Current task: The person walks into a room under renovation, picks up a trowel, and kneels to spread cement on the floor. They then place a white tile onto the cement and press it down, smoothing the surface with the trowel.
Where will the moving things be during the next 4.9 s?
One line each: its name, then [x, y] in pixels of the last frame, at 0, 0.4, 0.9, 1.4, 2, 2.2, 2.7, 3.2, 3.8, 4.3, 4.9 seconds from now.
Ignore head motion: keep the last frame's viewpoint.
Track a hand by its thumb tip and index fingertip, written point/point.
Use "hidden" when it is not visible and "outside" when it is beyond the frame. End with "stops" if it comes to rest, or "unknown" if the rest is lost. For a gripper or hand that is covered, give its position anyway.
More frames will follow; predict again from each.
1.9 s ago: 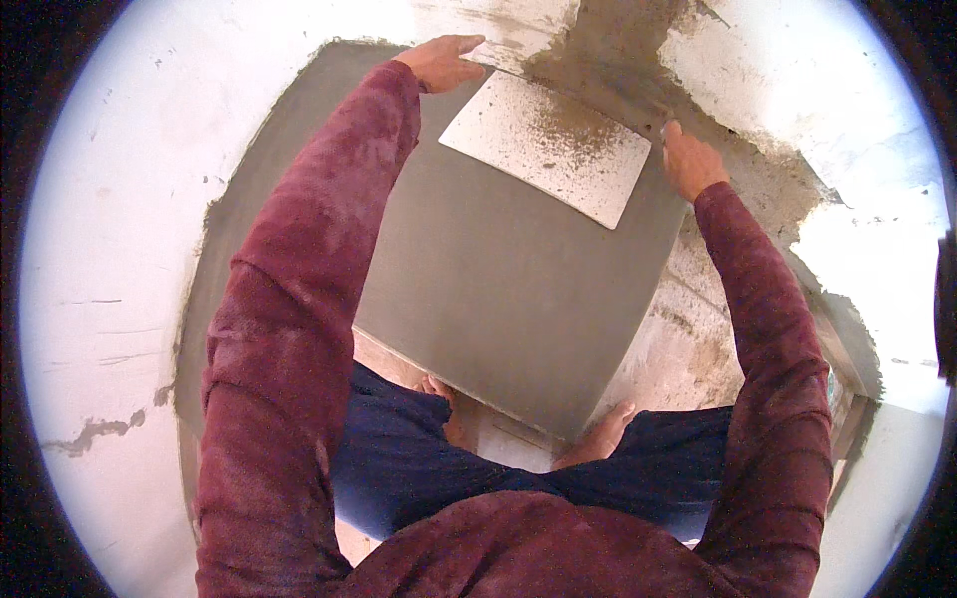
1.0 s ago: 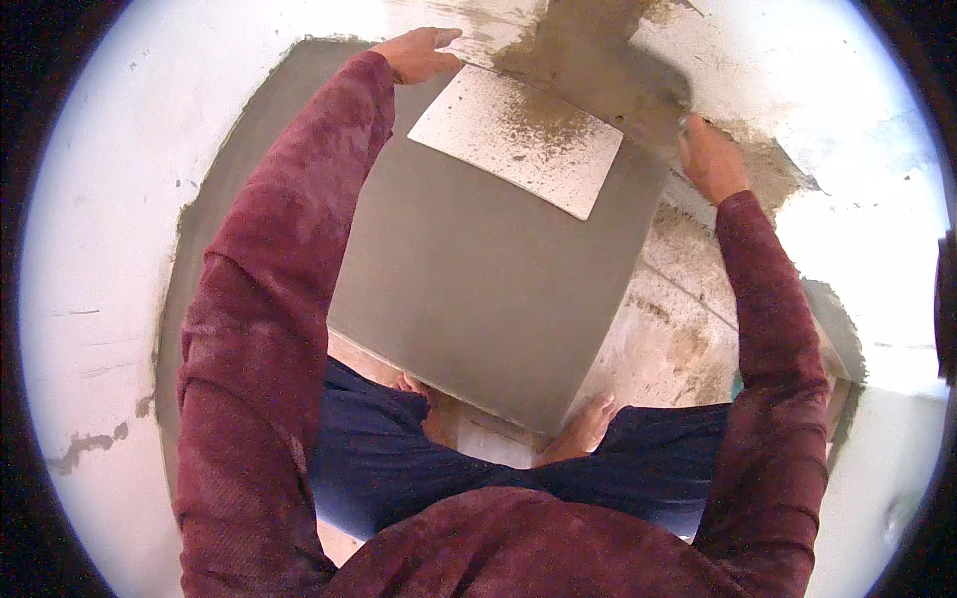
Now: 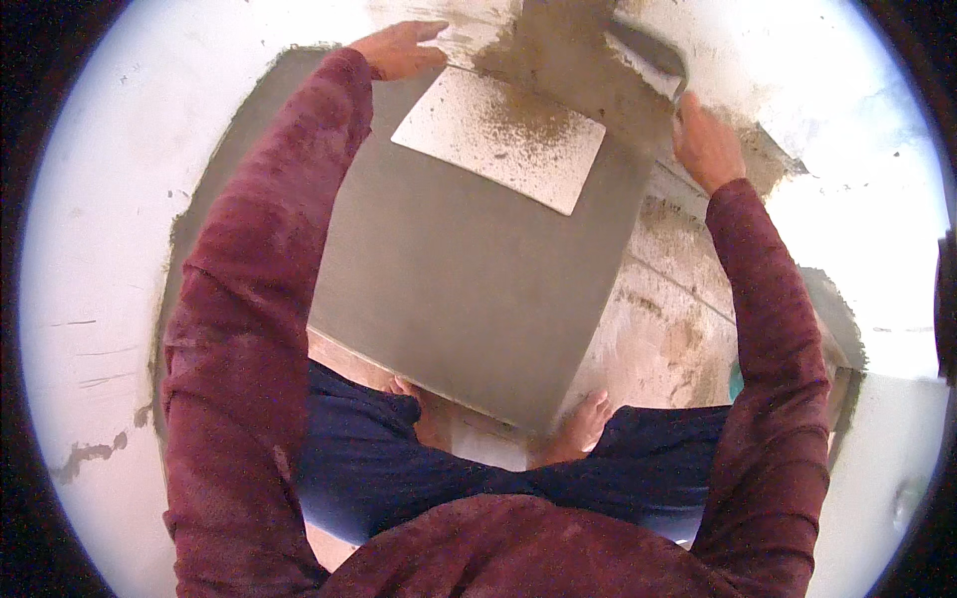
pointed steel trowel: [664, 57] [663, 68] [696, 65] [724, 26] [707, 45] [727, 13] outside outside outside outside outside
left hand: [438, 60]/[448, 22] [428, 60]/[429, 31] [448, 46]/[446, 11] [497, 18]/outside [488, 30]/outside [487, 28]/outside outside outside [632, 9]/outside [648, 6]/outside outside
right hand: [679, 120]/[691, 112] [683, 125]/[694, 116] [706, 133]/[722, 131] [714, 104]/[729, 102] [717, 111]/[732, 110] [733, 94]/[746, 92] [734, 62]/[745, 55] [780, 49]/[785, 38] outside outside unknown

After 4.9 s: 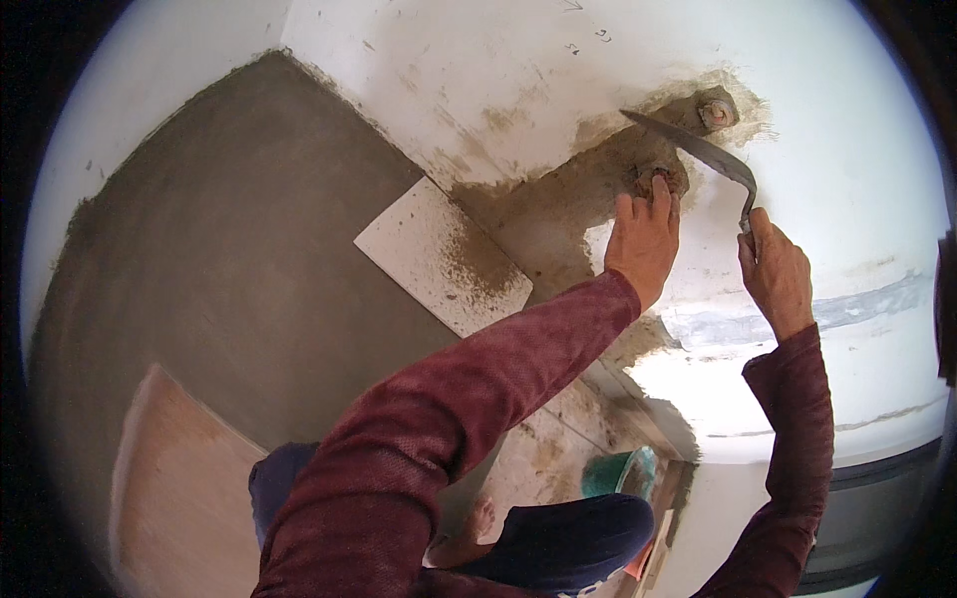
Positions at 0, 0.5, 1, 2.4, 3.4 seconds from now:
pointed steel trowel: [715, 158] [706, 158] [742, 179] [643, 238] [626, 240]
left hand: [652, 235]/[667, 193] [657, 233]/[670, 190] [647, 236]/[670, 193] [618, 177]/[650, 168] [407, 537]/[379, 458]
right hand: [747, 240]/[755, 228] [754, 224]/[754, 207] [765, 257]/[770, 239] [615, 298]/[618, 296] [591, 300]/[586, 298]

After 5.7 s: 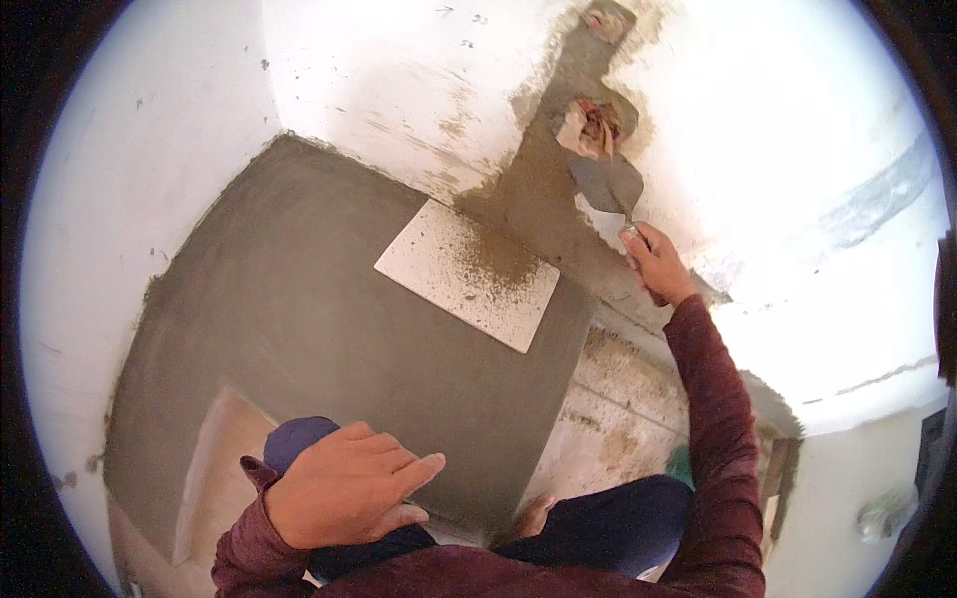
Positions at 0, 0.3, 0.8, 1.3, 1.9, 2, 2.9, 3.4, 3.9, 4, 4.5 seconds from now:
pointed steel trowel: [612, 184] [679, 227] [720, 90] [739, 52] [647, 34] [588, 36] [560, 96] [556, 68] [602, 47] [625, 156] [577, 219]
left hand: [424, 526]/[442, 465] [381, 515]/[398, 471] [366, 503]/[387, 463] [348, 524]/[386, 475] [329, 519]/[372, 471] [326, 521]/[369, 473] [280, 508]/[322, 475] [283, 519]/[314, 479] [273, 532]/[312, 496] [295, 538]/[328, 493] [342, 549]/[368, 499]
right hand: [626, 245]/[630, 251] [708, 293]/[713, 292] [749, 160]/[754, 160] [797, 126]/[804, 124] [722, 59]/[722, 40] [660, 38]/[654, 21] [601, 40]/[589, 30] [590, 35]/[594, 21] [679, 60]/[679, 35] [678, 235]/[680, 199] [605, 255]/[616, 244]

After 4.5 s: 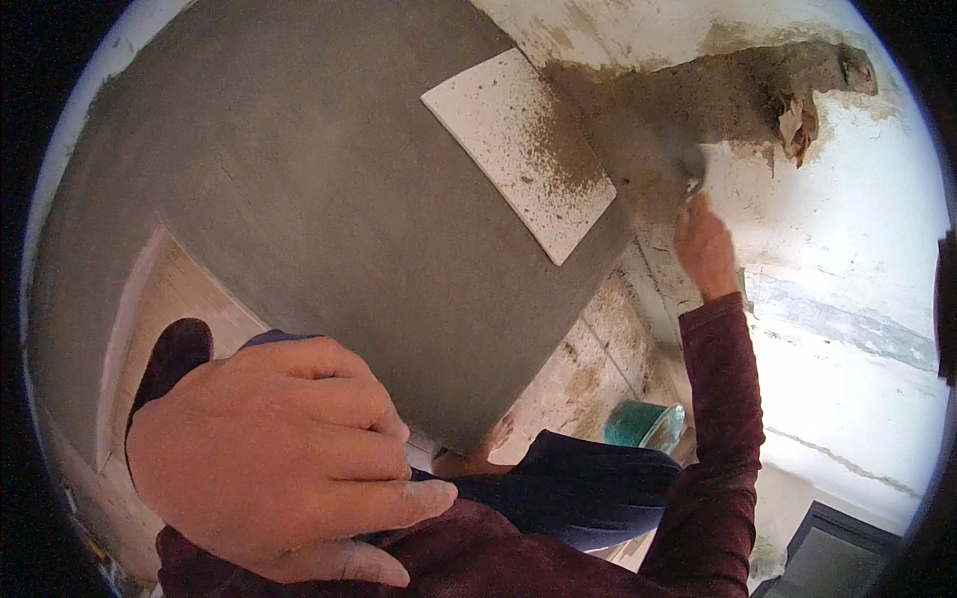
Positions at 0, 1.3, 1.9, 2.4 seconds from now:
pointed steel trowel: [676, 160] [657, 110] [631, 63] [602, 80]
left hand: [395, 576]/[436, 501] [385, 569]/[428, 497] [380, 562]/[426, 488] [358, 558]/[408, 487]
right hand: [686, 211]/[699, 207] [655, 190]/[669, 178] [656, 136]/[667, 129] [645, 109]/[647, 99]

